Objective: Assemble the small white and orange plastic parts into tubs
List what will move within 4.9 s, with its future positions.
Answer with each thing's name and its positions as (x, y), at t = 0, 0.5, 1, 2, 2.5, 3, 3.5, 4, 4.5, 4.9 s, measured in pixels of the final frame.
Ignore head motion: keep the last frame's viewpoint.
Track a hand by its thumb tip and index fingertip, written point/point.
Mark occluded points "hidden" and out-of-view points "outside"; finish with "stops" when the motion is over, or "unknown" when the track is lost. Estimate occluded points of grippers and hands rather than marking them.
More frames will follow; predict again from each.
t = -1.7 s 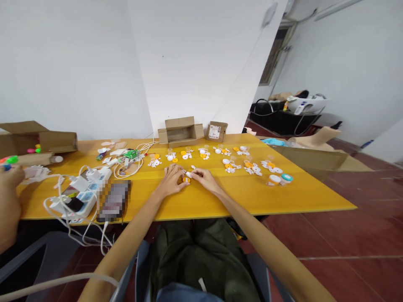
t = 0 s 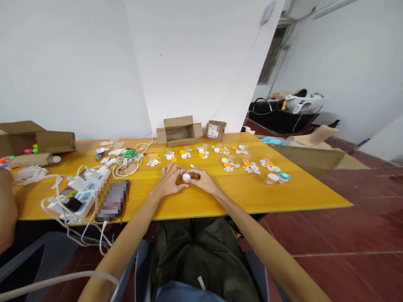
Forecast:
right hand: (184, 181)/(183, 177) (186, 176)/(185, 176) (187, 174)/(186, 178) (186, 175)/(184, 179) (186, 175)/(184, 179) (184, 175)/(184, 180) (184, 176)/(183, 180) (184, 177)/(182, 180) stops

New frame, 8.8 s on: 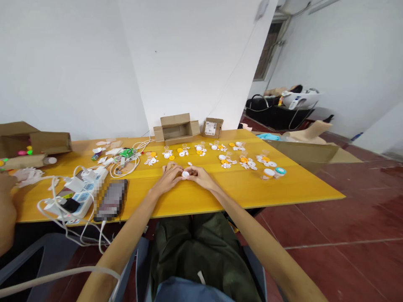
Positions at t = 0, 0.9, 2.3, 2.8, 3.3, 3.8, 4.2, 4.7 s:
small clear tub with orange insert: (186, 176) (185, 177) (184, 177) (184, 177) (184, 176) (181, 171) stops
round white plastic disc: (186, 174) (185, 174) (184, 175) (184, 175) (185, 176) (182, 170) (181, 166) (182, 169)
left hand: (185, 177)/(185, 175) (185, 179)/(184, 177) (183, 180)/(182, 177) (184, 179)/(188, 170) (184, 179)/(186, 179) (181, 172)/(182, 171) (181, 167)/(182, 163) (184, 172)/(184, 166)
right hand: (183, 179)/(182, 174) (183, 179)/(181, 176) (183, 178)/(180, 171) (187, 172)/(184, 169) (187, 173)/(184, 172) (186, 171)/(185, 169) (182, 169)/(182, 168) (182, 172)/(183, 168)

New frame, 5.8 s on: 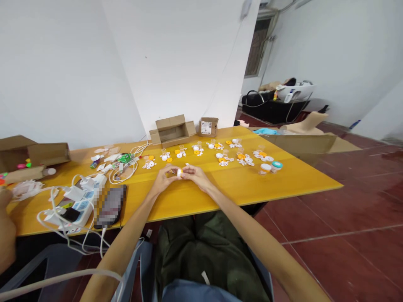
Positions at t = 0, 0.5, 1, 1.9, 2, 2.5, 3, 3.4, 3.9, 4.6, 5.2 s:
right hand: (179, 176)/(180, 173) (179, 176)/(180, 173) (179, 173)/(179, 176) (182, 170)/(178, 174) (182, 171)/(178, 173) (180, 174)/(178, 171) (180, 175)/(178, 173) (180, 172)/(178, 178) (181, 171)/(178, 176) (183, 169)/(182, 173) (181, 167)/(181, 172)

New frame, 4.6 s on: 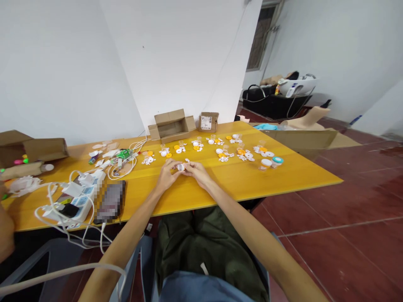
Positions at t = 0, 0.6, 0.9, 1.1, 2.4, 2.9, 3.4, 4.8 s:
left hand: (184, 170)/(184, 164) (184, 170)/(185, 165) (184, 170)/(184, 164) (184, 169)/(184, 163) (184, 169)/(183, 164) (185, 171)/(185, 165) (182, 173)/(186, 170) (173, 169)/(175, 169)
right hand: (182, 165)/(181, 168) (180, 163)/(180, 168) (179, 161)/(177, 168) (180, 161)/(177, 166) (180, 165)/(181, 167) (180, 165)/(182, 169) (182, 164)/(182, 170) (185, 161)/(184, 160)

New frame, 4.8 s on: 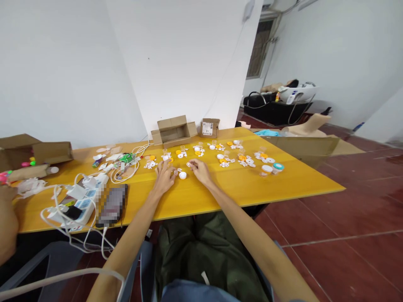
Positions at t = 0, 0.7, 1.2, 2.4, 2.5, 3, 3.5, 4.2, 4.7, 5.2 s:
left hand: (175, 174)/(177, 173) (180, 163)/(179, 165) (185, 162)/(184, 163) (187, 165)/(186, 163) stops

